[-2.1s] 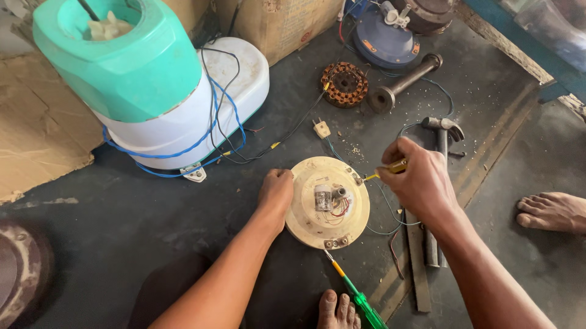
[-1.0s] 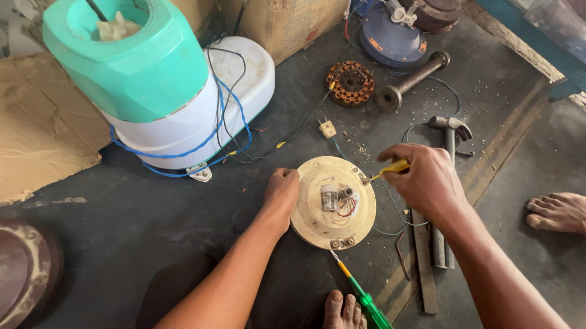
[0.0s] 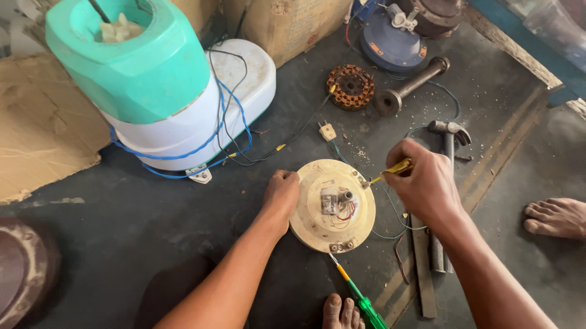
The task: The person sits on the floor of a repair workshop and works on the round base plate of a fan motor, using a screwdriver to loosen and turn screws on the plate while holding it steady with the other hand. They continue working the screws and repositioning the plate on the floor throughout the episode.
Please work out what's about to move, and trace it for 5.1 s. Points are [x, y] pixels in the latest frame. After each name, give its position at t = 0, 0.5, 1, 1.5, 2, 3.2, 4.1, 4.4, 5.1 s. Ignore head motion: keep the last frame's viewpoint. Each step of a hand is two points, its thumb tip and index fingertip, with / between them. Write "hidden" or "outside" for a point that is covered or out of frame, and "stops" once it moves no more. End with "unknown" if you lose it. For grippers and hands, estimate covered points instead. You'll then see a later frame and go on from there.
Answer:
round cream fan motor plate: [332, 206] [338, 204] [328, 204] [321, 208] [325, 210] [323, 211] [314, 205] stops
yellow screwdriver: [394, 170] [403, 170] [389, 173] [380, 178] [382, 178] [372, 230] [375, 214] [366, 197] [366, 209]
left hand: [294, 176]/[294, 178] [296, 173]/[297, 175] [287, 172]/[288, 174] [281, 178]/[282, 179] [283, 177]/[284, 180] [288, 171]/[276, 184] [277, 164]/[269, 180] stops
right hand: [388, 174]/[392, 161] [395, 166]/[403, 152] [380, 166]/[391, 159] [374, 172]/[383, 160] [370, 174]/[378, 182] [369, 233]/[375, 219] [372, 224]/[376, 207] [364, 201]/[365, 185] [362, 210]/[365, 198]

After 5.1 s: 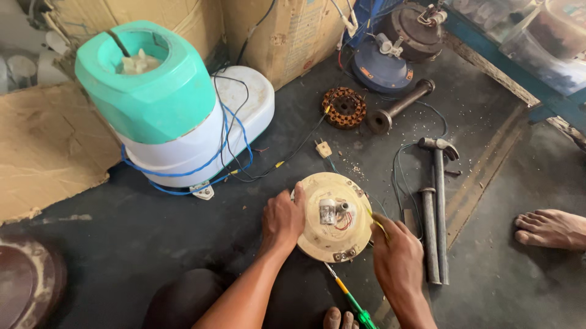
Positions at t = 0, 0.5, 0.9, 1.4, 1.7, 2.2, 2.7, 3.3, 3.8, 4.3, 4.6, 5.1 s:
round cream fan motor plate: [331, 218] [328, 214] [326, 215] [325, 218] [325, 216] [330, 214] [333, 213] [335, 210] [339, 207] stops
yellow screwdriver: [377, 224] [373, 214] [368, 199] [382, 189] [372, 186] [387, 199] [401, 191] [374, 182] [388, 167] [396, 185] [394, 196] [391, 200]
left hand: [300, 184]/[292, 200] [296, 185]/[289, 200] [296, 183]/[288, 197] [295, 183]/[286, 198] [295, 181]/[285, 195] [299, 178]/[288, 196] [301, 176]/[290, 191] [305, 173]/[293, 188] [307, 171]/[294, 184] stops
right hand: [375, 225]/[376, 215] [370, 213]/[371, 202] [367, 195]/[367, 181] [358, 194]/[364, 188] [357, 189]/[364, 188] [364, 203]/[363, 202] [382, 199]/[387, 193] [369, 188]/[376, 186] [375, 172]/[373, 184] [392, 191]/[394, 173] [397, 207]/[399, 192] [397, 210]/[391, 190]

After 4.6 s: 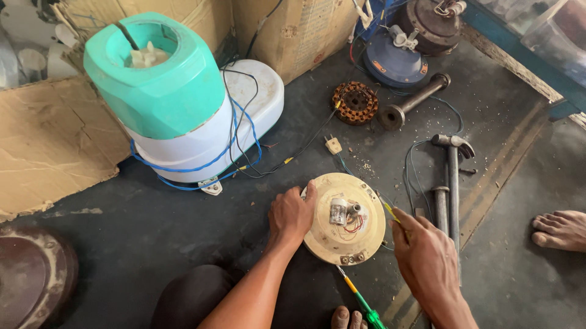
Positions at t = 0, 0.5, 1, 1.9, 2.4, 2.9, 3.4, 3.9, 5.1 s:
yellow screwdriver: [393, 214] [390, 217] [392, 217] [388, 204] [375, 206] [373, 211] [412, 205] [387, 240] [370, 183]
right hand: [395, 225]/[398, 209] [396, 227]/[391, 208] [392, 225]/[393, 208] [390, 210]/[393, 200] [374, 211]/[380, 199] [377, 219]/[377, 203] [413, 213]/[417, 205] [376, 244]/[390, 239] [363, 189]/[373, 183]

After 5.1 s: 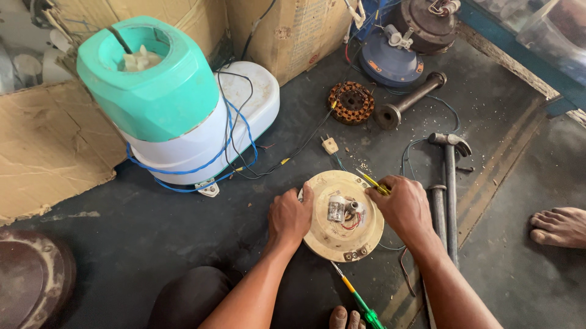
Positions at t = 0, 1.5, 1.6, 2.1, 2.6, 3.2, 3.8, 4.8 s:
round cream fan motor plate: [342, 216] [329, 216] [329, 215] [327, 214] stops
yellow screwdriver: [375, 185] hidden hidden [407, 276] [364, 180] [370, 177] [378, 178] [382, 175]
left hand: [308, 184]/[299, 197] [298, 185]/[291, 198] [298, 185]/[289, 199] [295, 182]/[288, 196] [296, 180]/[289, 194] stops

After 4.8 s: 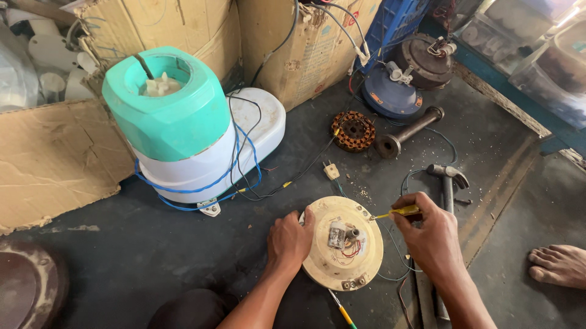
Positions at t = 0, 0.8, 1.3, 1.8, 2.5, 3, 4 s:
right hand: [394, 214]/[400, 206] [391, 206]/[403, 198] [390, 205]/[395, 184] [395, 203]/[395, 188] [390, 200]/[395, 178] [400, 205]/[412, 196] [401, 202]/[406, 189]

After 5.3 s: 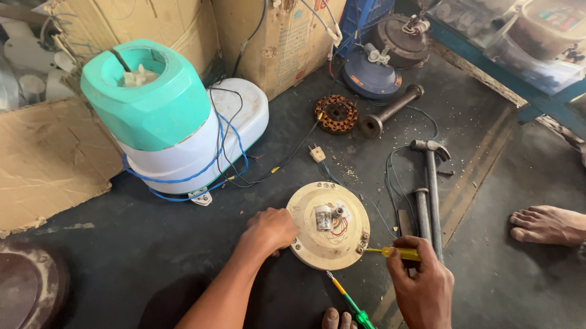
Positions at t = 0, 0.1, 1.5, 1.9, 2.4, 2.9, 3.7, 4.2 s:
round cream fan motor plate: [328, 226] [327, 225] [295, 225] [292, 220] stops
yellow screwdriver: [392, 252] [391, 252] [342, 242] [336, 237] [332, 234] stops
left hand: [282, 231]/[283, 237] [282, 227]/[282, 228] [266, 199]/[262, 188] [317, 243]/[313, 236] [321, 246]/[320, 237] stops
right hand: [394, 249]/[401, 243] [391, 249]/[398, 242] [337, 244]/[336, 235] [330, 236]/[335, 222] [324, 234]/[332, 222] [328, 235]/[332, 222] [328, 232]/[336, 222] [328, 234]/[338, 225]

